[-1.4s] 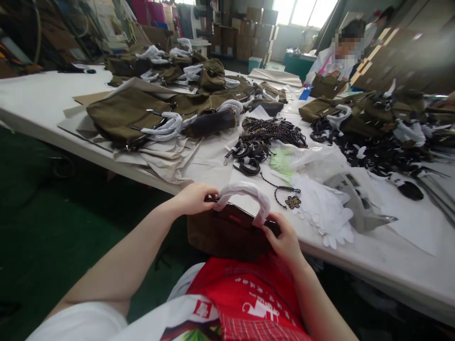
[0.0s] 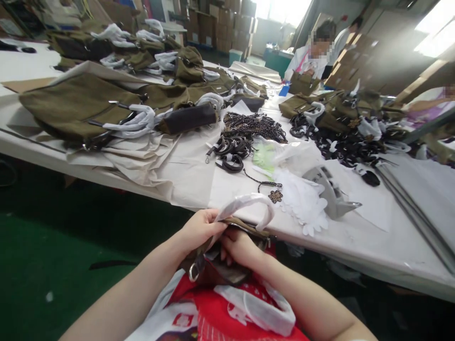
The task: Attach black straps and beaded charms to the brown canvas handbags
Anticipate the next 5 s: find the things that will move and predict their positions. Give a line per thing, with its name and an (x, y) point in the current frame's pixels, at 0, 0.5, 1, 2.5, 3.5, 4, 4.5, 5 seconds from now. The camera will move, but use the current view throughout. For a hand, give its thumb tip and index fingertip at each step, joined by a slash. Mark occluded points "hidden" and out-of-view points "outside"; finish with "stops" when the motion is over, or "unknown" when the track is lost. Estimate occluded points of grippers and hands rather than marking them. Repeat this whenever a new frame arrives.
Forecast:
brown canvas handbag with white-wrapped handles: (224, 258) (225, 257) (220, 254) hidden (227, 240) (221, 239) (216, 242) (211, 238)
small light green tag: hidden hidden hidden hidden (266, 168) (236, 212) hidden hidden
left hand: (233, 228)/(235, 224) (228, 225)/(232, 224) (216, 220)/(223, 220) unknown
right hand: (221, 237)/(216, 242) (238, 227)/(233, 228) (228, 234)/(221, 224) (271, 172)/(271, 174) (268, 172)/(266, 174) (240, 211)/(239, 211) (220, 224)/(216, 224) (217, 230)/(213, 230)

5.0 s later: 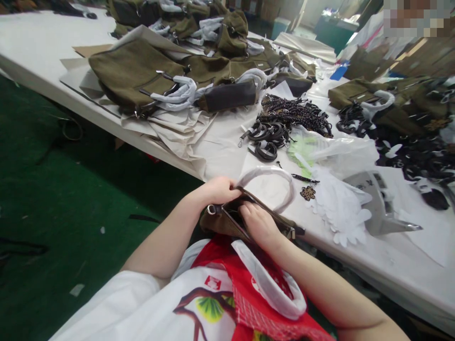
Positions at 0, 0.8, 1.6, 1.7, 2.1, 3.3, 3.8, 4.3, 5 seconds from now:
brown canvas handbag with white-wrapped handles: (238, 221) (242, 227) (238, 233) (237, 232) (240, 232) (234, 230) (251, 231) (257, 241) (273, 245)
left hand: (240, 192)/(235, 198) (245, 196)/(240, 200) (252, 204)/(247, 212) (251, 204)/(245, 211) (250, 209)/(251, 213) (241, 205)/(239, 201) (237, 208)/(233, 215) (238, 216)/(244, 218) (255, 239)/(254, 244)
right hand: (244, 214)/(239, 214) (242, 214)/(240, 216) (251, 212)/(244, 212) (250, 211)/(245, 211) (252, 215)/(251, 214) (233, 220)/(231, 220) (230, 214)/(226, 209) unknown

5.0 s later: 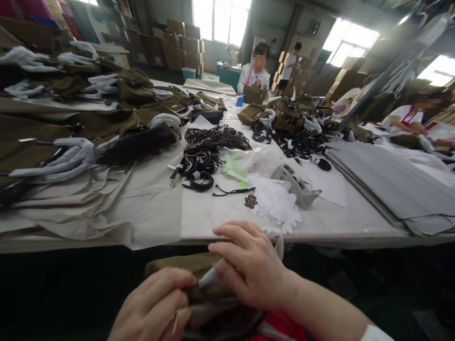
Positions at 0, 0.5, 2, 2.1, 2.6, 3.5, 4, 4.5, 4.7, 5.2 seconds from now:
brown canvas handbag with white-wrapped handles: (206, 298) (210, 284) (211, 279) (209, 280) (205, 279) (202, 283) (201, 282) (201, 282) (200, 280) (202, 271)
left hand: (183, 308)/(190, 310) (234, 237)/(231, 253) (223, 235)/(228, 243) (223, 235)/(226, 244) (219, 237)/(221, 247) (211, 235)/(224, 239) (211, 236)/(222, 246) (213, 241)/(221, 248) (213, 241)/(220, 244) (203, 231)/(212, 233)
right hand: (218, 275)/(205, 272) (228, 254)/(226, 260) (242, 193)/(241, 199) (248, 191)/(246, 194) (227, 236)/(222, 239) (231, 245)/(226, 237) (227, 246)/(224, 241) (226, 247)/(223, 242) (224, 247)/(221, 245) (228, 225)/(223, 233)

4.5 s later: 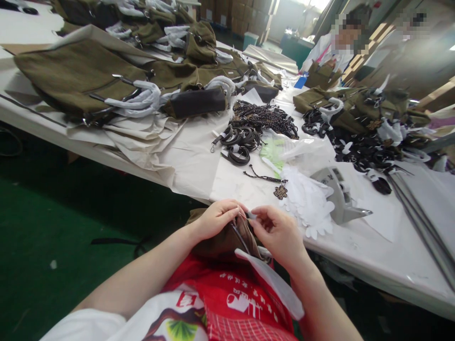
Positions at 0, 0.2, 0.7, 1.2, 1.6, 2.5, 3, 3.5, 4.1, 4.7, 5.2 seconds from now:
brown canvas handbag with white-wrapped handles: (224, 239) (222, 237) (225, 231) (220, 219) (224, 219) (225, 217) (219, 215) stops
coiled black strap: (237, 155) (237, 155) (237, 155) (237, 155) (240, 159) (243, 173) stops
left hand: (243, 211)/(246, 220) (242, 211)/(247, 217) (235, 198)/(241, 204) (241, 165)/(246, 168) (246, 171)/(246, 170) (229, 183)/(231, 183) (225, 186)/(229, 184) (228, 184)/(228, 188) (227, 188)/(231, 193) (233, 186)/(233, 187) (231, 173)/(229, 175)
right hand: (253, 221)/(250, 216) (250, 220)/(247, 217) (260, 203)/(252, 208) (246, 195)/(239, 204) (251, 199)/(244, 208) (244, 190)/(243, 197) (234, 190)/(234, 196) (233, 191)/(232, 194) (231, 189)/(231, 194) (230, 190)/(231, 194) (240, 192)/(242, 191)

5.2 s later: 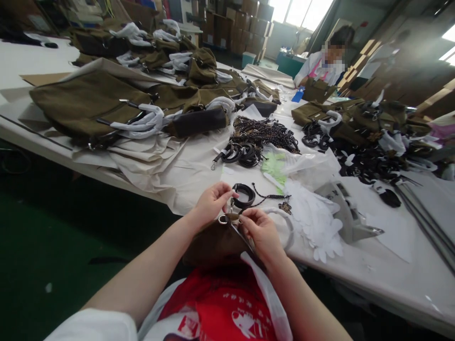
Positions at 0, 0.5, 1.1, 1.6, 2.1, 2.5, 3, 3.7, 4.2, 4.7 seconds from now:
brown canvas handbag with white-wrapped handles: (224, 244) (223, 249) (221, 251) (222, 251) (222, 251) (223, 253) (242, 248) (228, 245) (219, 244) (243, 254)
coiled black strap: (242, 196) (242, 200) (241, 201) (240, 202) (240, 201) (240, 202) (243, 200) (228, 198) stops
beaded cord charm with flower pendant: (281, 201) (281, 201) (281, 201) (281, 201) (281, 201) (281, 201) (281, 201) (281, 201) (279, 203) (312, 245)
left hand: (233, 196)/(231, 198) (241, 214)/(242, 218) (239, 220)/(246, 226) (239, 220)/(246, 225) (240, 218)/(246, 226) (238, 219)/(243, 226) (242, 215)/(246, 211) (229, 208)/(229, 208) (200, 198)/(194, 197) (265, 226)/(266, 219)
right hand: (242, 217)/(245, 215) (244, 223)/(246, 222) (246, 222)/(247, 221) (247, 217)/(247, 219) (247, 216)/(246, 218) (247, 216)/(246, 219) (244, 214)/(244, 217) (282, 206)/(278, 203) (287, 203)/(285, 203) (327, 234)/(319, 235)

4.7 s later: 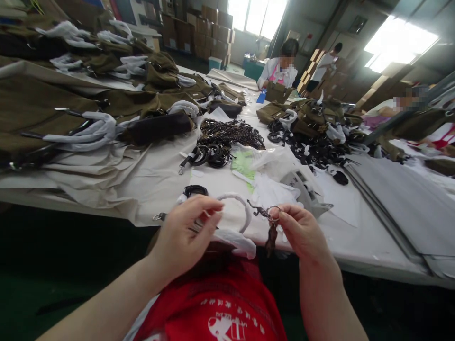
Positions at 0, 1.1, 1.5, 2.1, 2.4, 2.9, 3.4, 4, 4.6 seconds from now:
brown canvas handbag with white-wrapped handles: (196, 248) (196, 248) (196, 248) (196, 248) (196, 248) (196, 248) (214, 263) (212, 260) (200, 255)
beaded cord charm with flower pendant: (270, 225) (280, 257) (275, 251) (285, 286) (283, 259) (280, 277) (273, 273) (244, 229) (231, 222)
left hand: (218, 216)/(221, 210) (282, 225)/(276, 239) (284, 238)/(277, 243) (280, 248)/(288, 251) (276, 250)/(277, 257) (275, 242)/(273, 248) (252, 219)/(249, 218) (227, 217)/(236, 215) (220, 224)/(216, 226)
right hand: (276, 213)/(273, 216) (293, 237)/(287, 240) (291, 240)/(283, 246) (284, 242)/(283, 263) (297, 245)/(281, 244) (286, 249)/(280, 257) (277, 245)/(276, 256) (240, 224)/(239, 233) (229, 227)/(228, 232)

